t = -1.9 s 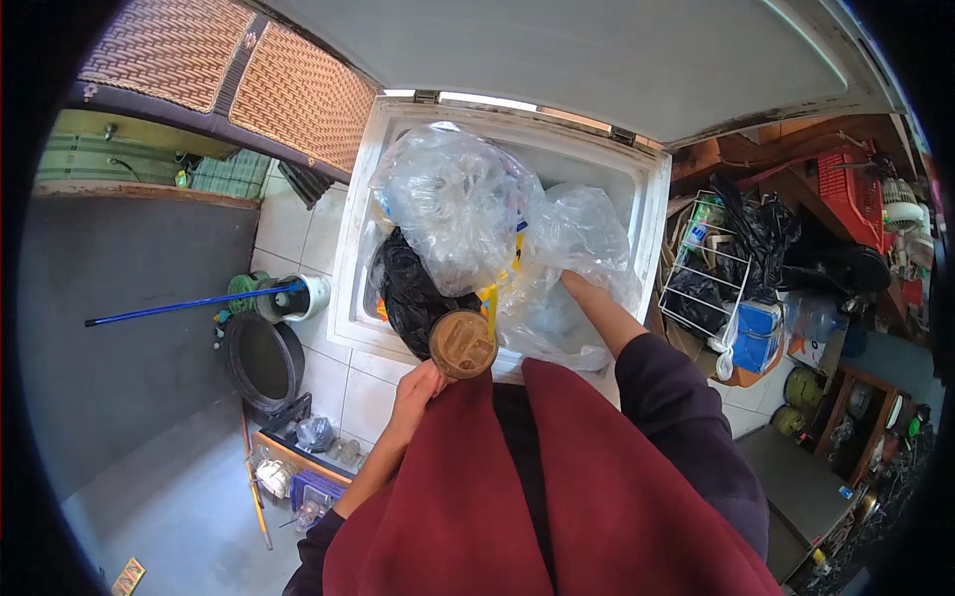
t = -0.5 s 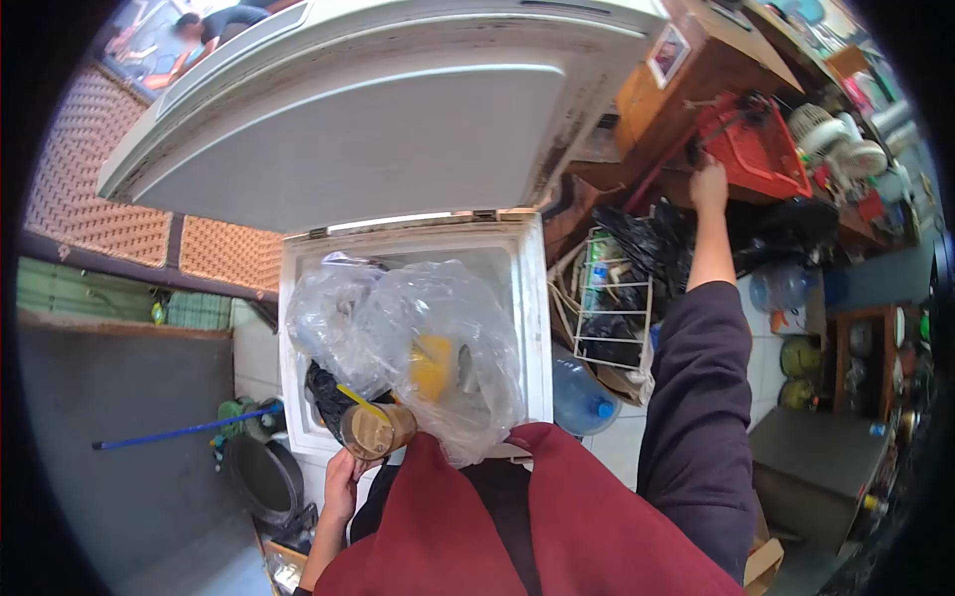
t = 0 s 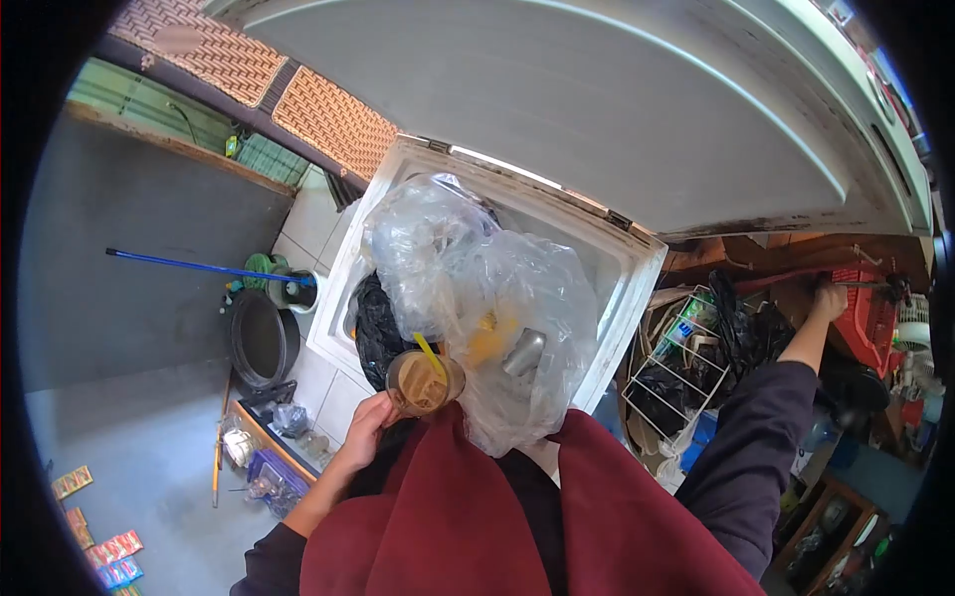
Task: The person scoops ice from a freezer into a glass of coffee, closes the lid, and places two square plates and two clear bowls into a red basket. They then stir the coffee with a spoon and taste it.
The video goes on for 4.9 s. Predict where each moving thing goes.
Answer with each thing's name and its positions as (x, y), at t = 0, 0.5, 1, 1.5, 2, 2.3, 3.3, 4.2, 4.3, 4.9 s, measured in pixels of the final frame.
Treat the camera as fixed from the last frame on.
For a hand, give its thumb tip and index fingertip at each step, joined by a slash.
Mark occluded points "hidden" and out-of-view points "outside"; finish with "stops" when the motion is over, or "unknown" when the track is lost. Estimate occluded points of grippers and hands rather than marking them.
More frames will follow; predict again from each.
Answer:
glass mug of iced coffee with yellow straw: (422, 381) (420, 379) (411, 386) (407, 392) (406, 394) (400, 398) (404, 415) (426, 382) (431, 378) (417, 395)
clear plastic ice bag: (522, 340) (522, 340) (546, 345) (532, 343) (533, 345) (527, 344) (523, 348) (523, 348) (523, 348) (544, 340)
dark-handled utensil: (728, 321) (532, 370) hidden hidden hidden hidden (525, 343) hidden hidden hidden
left hand: (385, 398)/(391, 417) (386, 392)/(389, 410) (379, 387)/(387, 405) (376, 393)/(383, 410) (374, 398)/(378, 416) (369, 400)/(376, 418) (372, 420)/(375, 436) (391, 388)/(393, 404) (397, 390)/(401, 403) (386, 401)/(387, 419)
right hand: (825, 270)/(832, 287) (548, 383)/(545, 370) (549, 302)/(556, 292) (543, 309)/(548, 296) (540, 300)/(543, 288) (527, 288)/(531, 276) (531, 340)/(538, 336) (806, 306)/(812, 299) (673, 363)/(666, 354) (530, 325)/(540, 318)

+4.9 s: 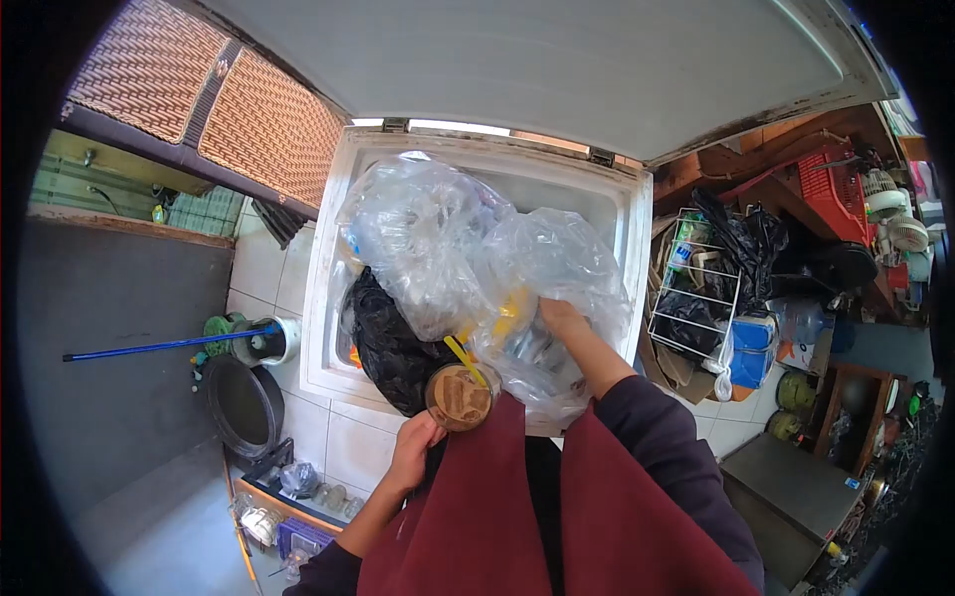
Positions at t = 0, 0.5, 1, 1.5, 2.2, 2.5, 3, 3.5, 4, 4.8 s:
glass mug of iced coffee with yellow straw: (461, 396) (460, 413) (451, 426) (448, 434) (455, 436) (445, 435) (454, 427) (454, 425) (446, 430) (432, 406)
clear plastic ice bag: (549, 305) (562, 299) (552, 300) (558, 301) (545, 304) (552, 299) (547, 307) (548, 300) (553, 295) (594, 304)
metal ice scoop: (531, 343) (537, 311) (543, 278) (550, 288) (550, 296) (550, 300) (548, 314) (543, 325) (543, 337) (600, 316)
left hand: (429, 416)/(436, 437) (427, 434)/(433, 451) (421, 447)/(424, 465) (417, 453)/(424, 469) (423, 456)/(430, 471) (416, 457)/(423, 473) (423, 447)/(430, 464) (425, 446)/(430, 463) (416, 450)/(424, 466) (394, 427)/(400, 449)
right hand: (533, 293)/(538, 284) (555, 251)/(556, 224) (545, 272)/(546, 256) (544, 267)/(542, 252) (527, 278)/(525, 262) (539, 279)/(536, 263) (543, 292)/(539, 277) (544, 296)/(535, 288) (546, 318)/(532, 306) (623, 301)/(600, 275)

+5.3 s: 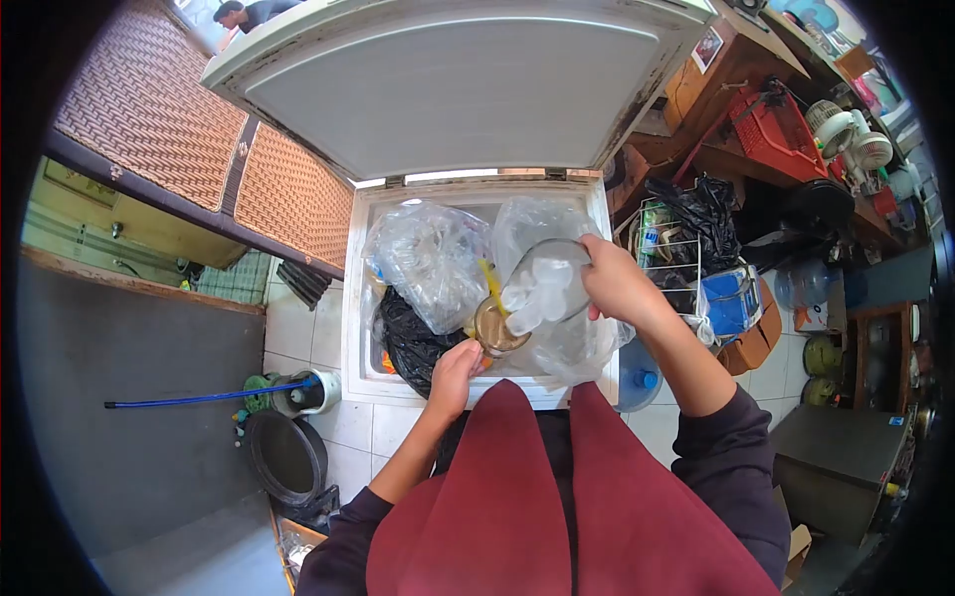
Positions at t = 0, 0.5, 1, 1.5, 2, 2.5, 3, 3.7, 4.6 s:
glass mug of iced coffee with yellow straw: (500, 325) (511, 313) (534, 294) (527, 293) (456, 335) (407, 377) (397, 386) (395, 387) (362, 401)
metal ice scoop: (548, 282) (563, 280) (598, 270) (607, 272) (542, 310) hidden hidden hidden hidden
left hand: (473, 345)/(476, 364) (484, 325)/(482, 348) (508, 310)/(504, 329) (499, 310)/(499, 332) (427, 356)/(431, 377) (380, 396)/(390, 413) (369, 405)/(381, 424) (367, 407)/(379, 427) (337, 423)/(346, 444)
right hand: (592, 274)/(578, 250) (603, 282)/(593, 260) (631, 276)/(626, 253) (634, 286)/(628, 267) (522, 357)/(515, 353) (524, 365)/(519, 363) (509, 360)/(500, 360) (523, 339)/(516, 330) (512, 315)/(548, 271)

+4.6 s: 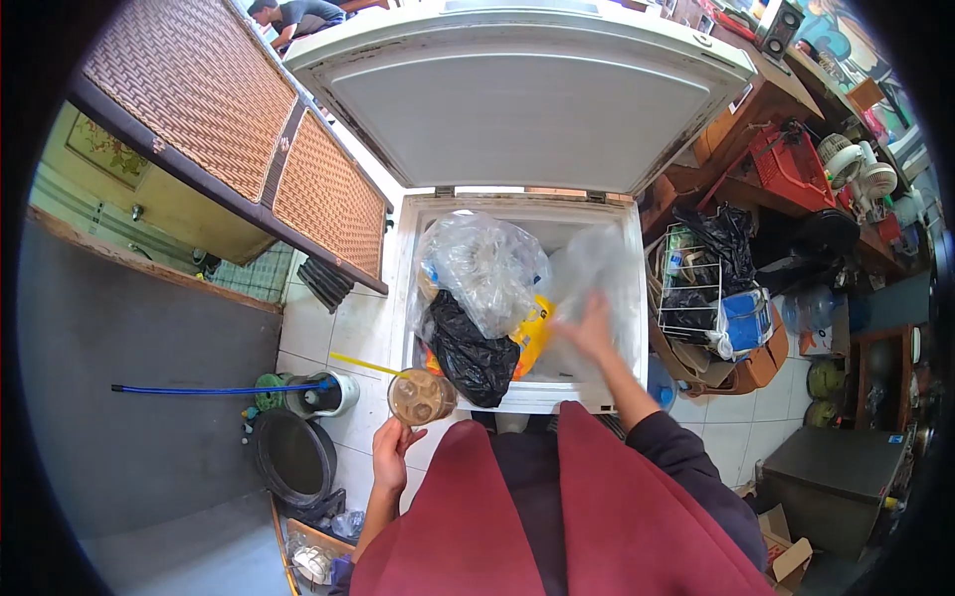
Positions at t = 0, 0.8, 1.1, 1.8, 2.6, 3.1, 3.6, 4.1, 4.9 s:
glass mug of iced coffee with yellow straw: (421, 396) (418, 403) (433, 403) (438, 390) (442, 397) (443, 395) (412, 403) (403, 407) (421, 363)
clear plastic ice bag: (589, 291) (564, 300) (564, 309) (572, 304) (582, 222) (573, 296) (570, 285) stops
clear bag of frozen food packets: (482, 268) (482, 268) (482, 268) (482, 268) (482, 268) (482, 268) (472, 254) (478, 253) (575, 309)
left hand: (394, 418)/(401, 439) (392, 426)/(401, 445) (403, 424)/(412, 444) (412, 415)/(425, 428) (415, 420)/(424, 439) (415, 416)/(423, 434) (388, 428)/(400, 444) (376, 431)/(389, 449) (393, 385)/(404, 402)
right hand: (556, 324)/(589, 286) (569, 318)/(583, 301) (555, 378)/(553, 338) (558, 337)/(559, 325) (578, 193)/(583, 191) (570, 288)/(575, 274) (465, 271)/(477, 262) (498, 226)/(506, 221) (542, 312)/(555, 265)

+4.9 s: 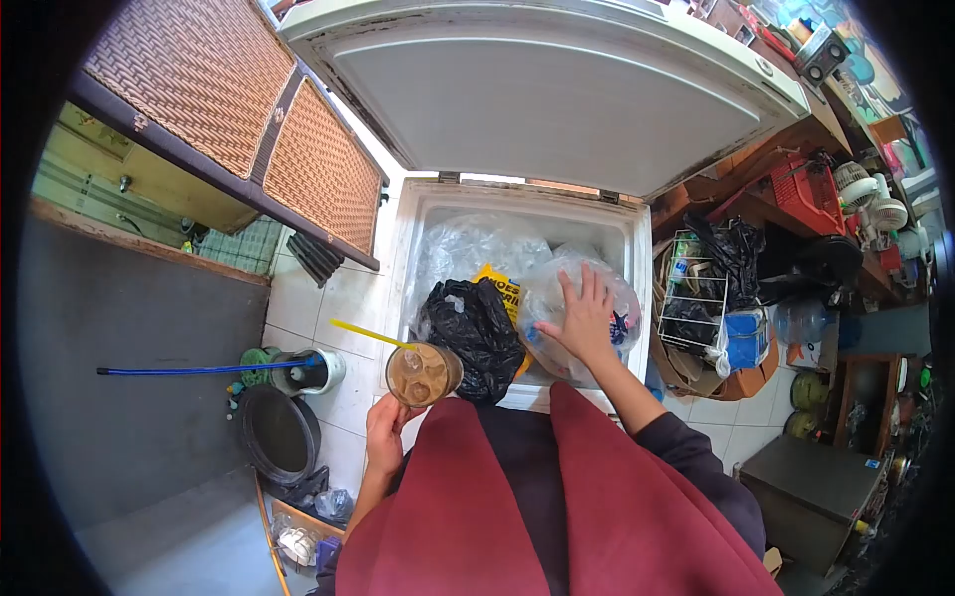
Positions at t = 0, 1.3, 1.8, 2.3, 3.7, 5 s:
glass mug of iced coffee with yellow straw: (421, 374) (415, 402) (405, 412) (413, 403) (434, 461) (389, 519)
black plastic bag: (475, 334) (465, 345) (496, 275) (500, 271) (500, 271) hidden
white chest freezer lid: (540, 98) (540, 98) (540, 98) (540, 98) (559, 134) (517, 290)
left hand: (390, 397)/(402, 414) (386, 425)/(399, 440) (379, 436)/(391, 451) (384, 428)/(396, 444) (416, 488)/(430, 498) (360, 538)/(380, 546)
right hand: (547, 319)/(565, 272) (451, 344)/(472, 294) (506, 265)/(509, 245) (611, 312)/(647, 296) (634, 60)/(637, 17) (409, 544)/(371, 482)

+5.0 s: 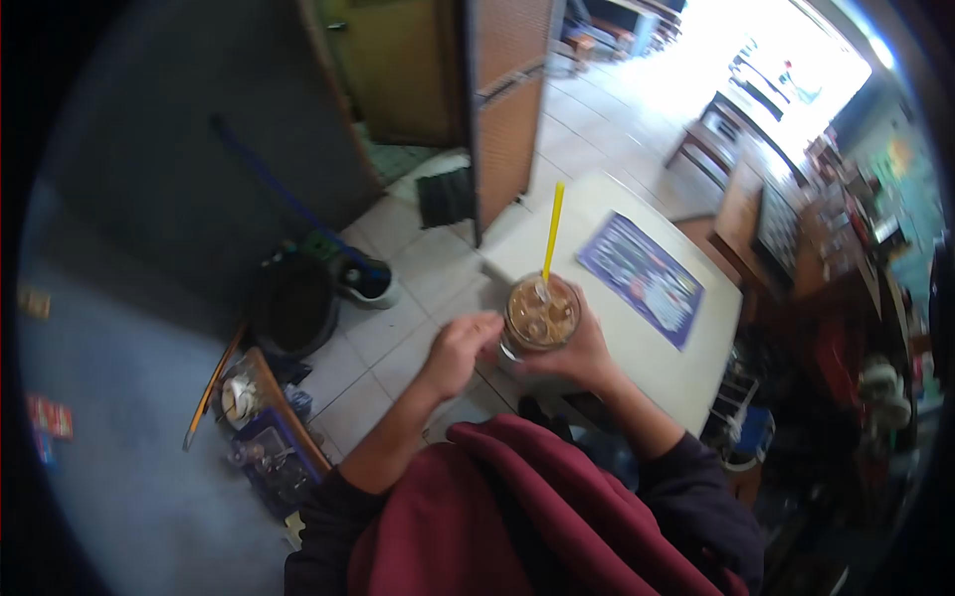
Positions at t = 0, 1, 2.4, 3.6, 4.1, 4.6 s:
glass mug of iced coffee with yellow straw: (540, 314) (792, 234) hidden hidden hidden hidden
left hand: (496, 317)/(495, 344) (550, 280)/(536, 269) outside outside outside outside
right hand: (522, 360)/(548, 278) (784, 225)/(803, 232) outside outside outside outside

